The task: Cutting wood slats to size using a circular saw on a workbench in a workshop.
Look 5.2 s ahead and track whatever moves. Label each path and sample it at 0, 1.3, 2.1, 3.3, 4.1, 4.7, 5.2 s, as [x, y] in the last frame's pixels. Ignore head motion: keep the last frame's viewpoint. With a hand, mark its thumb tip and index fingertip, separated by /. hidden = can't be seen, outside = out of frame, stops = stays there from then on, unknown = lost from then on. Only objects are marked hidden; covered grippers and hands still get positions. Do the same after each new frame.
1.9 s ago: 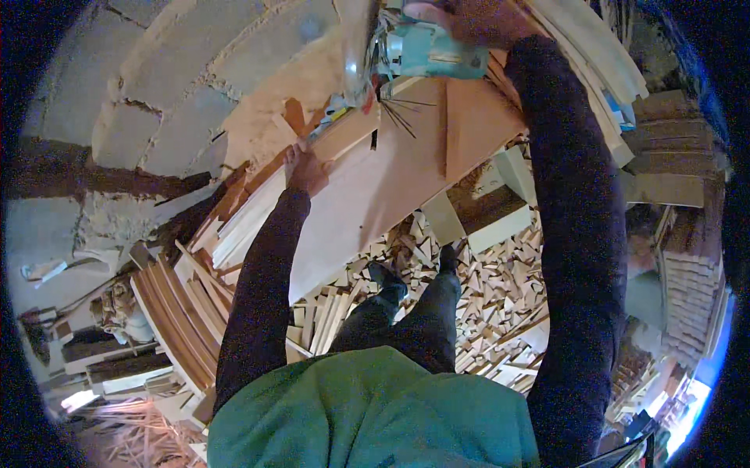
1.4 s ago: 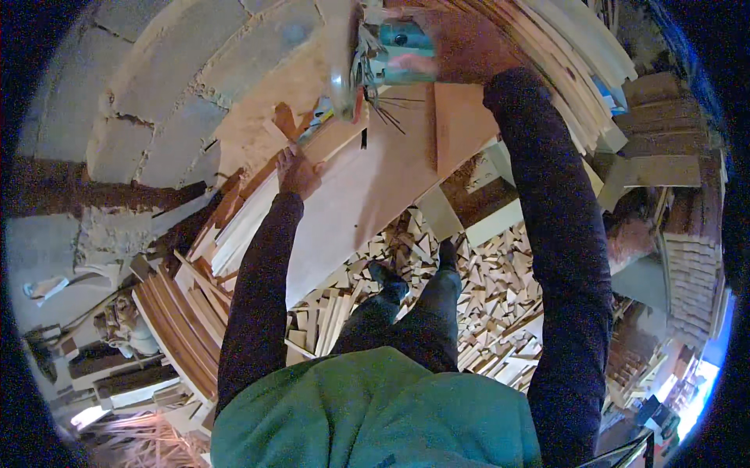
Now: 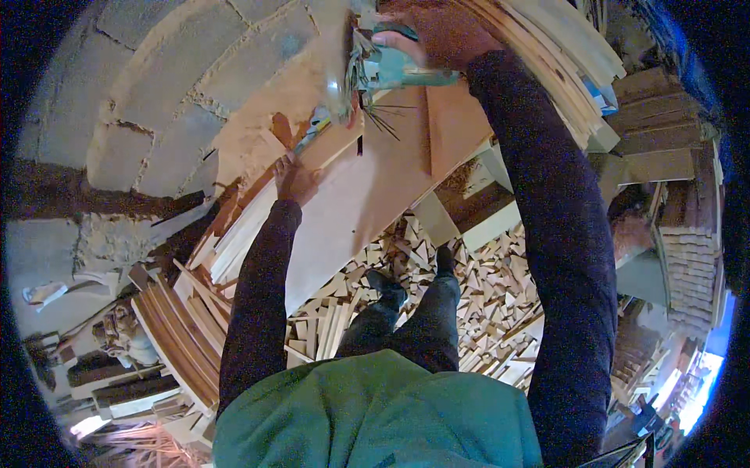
teal circular saw: [389, 64] [394, 82] [401, 50] [390, 42] [402, 44] stops
bunch of curved wooden slats: [295, 173] [288, 178] [286, 188] [277, 184] [599, 125] [575, 28] [560, 19]
left hand: [318, 171]/[290, 152] [317, 172]/[293, 156] [296, 210]/[271, 191] [277, 220]/[263, 197] [607, 162]/[594, 138] [413, 274]/[407, 268] [421, 276]/[410, 264]
right hand: [386, 43]/[385, 23] [380, 121]/[402, 87] [432, 28]/[407, 10] [421, 12]/[391, 1] [542, 217]/[559, 195] [579, 74]/[592, 58] [547, 78]/[551, 62]

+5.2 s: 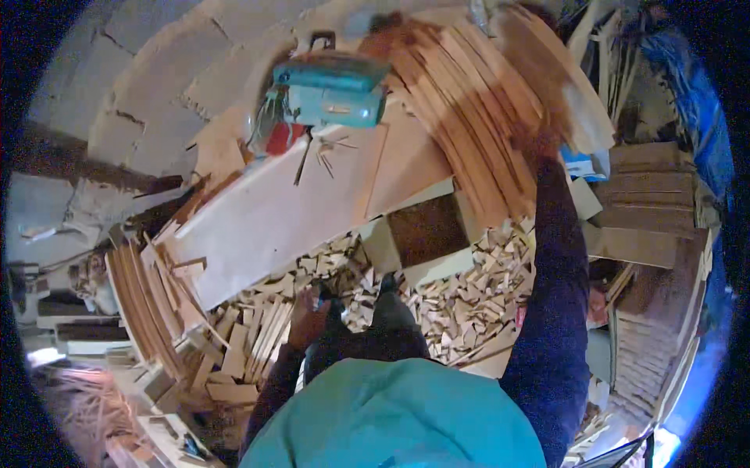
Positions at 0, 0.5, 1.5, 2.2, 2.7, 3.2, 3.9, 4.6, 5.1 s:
short straight wooden stick: [377, 171] [368, 181] [332, 179] [320, 187] [319, 179] [335, 180] [343, 159] [358, 166] [372, 171]
left hand: [324, 305]/[316, 291] [356, 212]/[348, 199] [346, 219]/[344, 216] [321, 239]/[314, 222] [321, 233]/[315, 219] [306, 252]/[300, 245] [289, 302]/[281, 299] [175, 320]/[170, 322] [157, 334]/[150, 336]
right hand: [512, 134]/[522, 117] [430, 285]/[430, 280] [439, 326]/[441, 325] [404, 255]/[405, 248] [315, 202]/[317, 192] [338, 183]/[331, 191] [316, 180]/[318, 182] [342, 185]/[334, 176] [364, 177]/[366, 161]

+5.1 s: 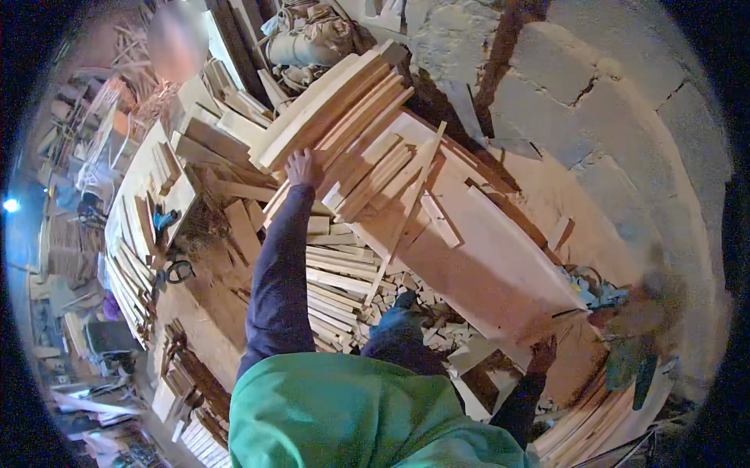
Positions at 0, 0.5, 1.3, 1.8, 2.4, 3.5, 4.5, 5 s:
curved wooden slat: [334, 152] [358, 159] [342, 183] [413, 216] [451, 246] [477, 255] [528, 223] [548, 267]
left hand: [313, 162]/[305, 150] [341, 174]/[336, 170] [356, 211]/[351, 205] [383, 247]/[389, 244] [399, 260]/[399, 245] [440, 259]/[448, 265] [426, 240]/[427, 242] [497, 240]/[508, 235]
right hand: [545, 339]/[555, 333] [561, 332]/[557, 323] [536, 310]/[538, 300] [550, 339]/[556, 332] [543, 338]/[549, 330] [544, 337]/[548, 330] [527, 332]/[541, 326] [541, 337]/[550, 330]

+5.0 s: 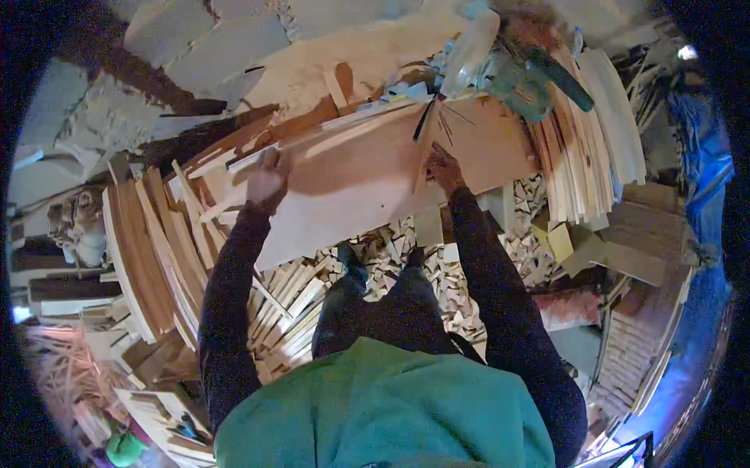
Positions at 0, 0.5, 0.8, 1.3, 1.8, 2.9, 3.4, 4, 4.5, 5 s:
short straight wooden stick: [425, 152] [456, 153] [424, 144] [446, 147] [427, 146] [440, 150] [444, 149] [436, 147] [429, 145] [410, 146]
curved wooden slat: [314, 140] [316, 142] [291, 155] stops
curved wooden slat: hidden hidden [171, 271] [181, 252] [193, 267] [231, 256] [229, 252] [233, 207] [279, 175] [294, 179]
left hand: [285, 169]/[287, 155] [276, 167]/[262, 158] [185, 285]/[173, 288] [196, 285]/[186, 287] [209, 280]/[215, 278] [244, 267]/[251, 258] [239, 261]/[247, 251] [248, 270]/[261, 274] [262, 259]/[275, 266] [251, 234]/[254, 228]
right hand: [433, 155]/[435, 141] [459, 154]/[455, 142] [441, 151]/[441, 136] [447, 154]/[445, 141] [440, 151]/[436, 138] [439, 151]/[434, 141] [438, 159]/[437, 152] [433, 166]/[429, 153] [425, 156]/[425, 143] [418, 156]/[417, 144]

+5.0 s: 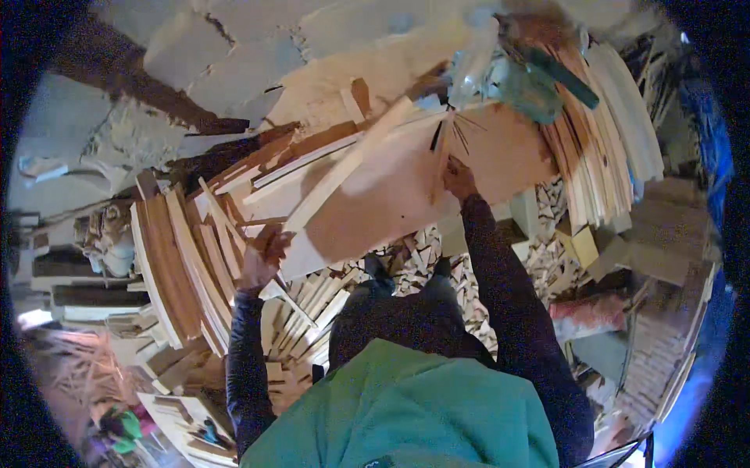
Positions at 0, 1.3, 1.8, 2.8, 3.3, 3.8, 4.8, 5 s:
short straight wooden stick: [443, 158] [489, 168] [461, 156] [468, 161] [459, 159] [466, 164] stops
curved wooden slat: [328, 184] [367, 148] [342, 159] stops
curved wooden slat: hidden hidden [200, 262] [283, 207] [312, 243] [320, 240] [300, 235] [307, 229]
left hand: [285, 234]/[288, 229] [299, 189]/[288, 179] [218, 282]/[205, 284] [268, 239]/[270, 231] [303, 262]/[296, 252] [311, 265]/[305, 247] [264, 281]/[272, 281] [255, 269]/[264, 272]
right hand: [451, 168]/[450, 156] [473, 170]/[471, 165] [468, 170]/[461, 157] [468, 171]/[465, 156] [459, 170]/[457, 158] [465, 175]/[466, 161] [473, 171]/[466, 161] [477, 172]/[468, 161]

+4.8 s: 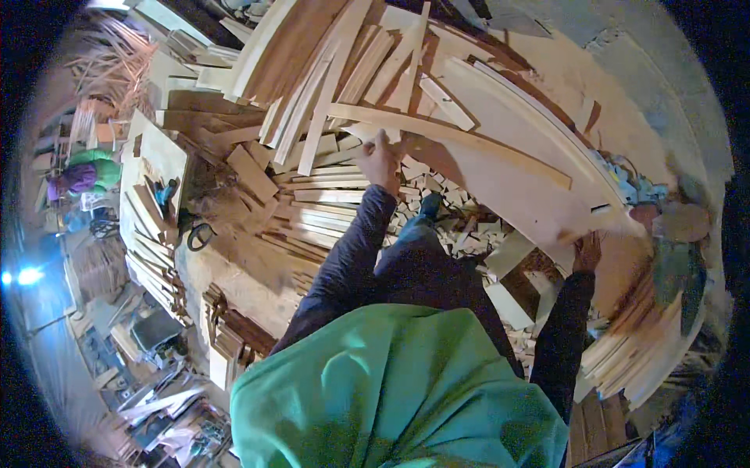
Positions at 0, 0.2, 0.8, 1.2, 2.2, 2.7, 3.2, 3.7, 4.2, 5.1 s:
short straight wooden stick: [581, 235] [582, 239] [585, 241] [583, 238] [583, 237] [586, 249] [581, 232] [575, 214] [575, 210] [571, 221]
curved wooden slat: [455, 135] [462, 135] [464, 136] [452, 135] [444, 157] [459, 156] [465, 157] [499, 147] [515, 152] [522, 127]
left hand: [382, 130]/[388, 137] [384, 112]/[386, 122] [378, 123]/[378, 125] [384, 121]/[381, 121] [373, 137]/[370, 128] [375, 138]/[371, 139] [458, 158]/[461, 148] [490, 144]/[496, 141] [506, 142]/[515, 140] [545, 135]/[550, 121]
right hand: [580, 243]/[585, 231] [581, 246]/[587, 234] [582, 237]/[585, 229] [580, 243]/[585, 234] [585, 241]/[590, 231] [586, 245]/[595, 235] [581, 234]/[583, 226] [575, 223]/[581, 218] [571, 215]/[578, 208] [570, 230]/[571, 223]

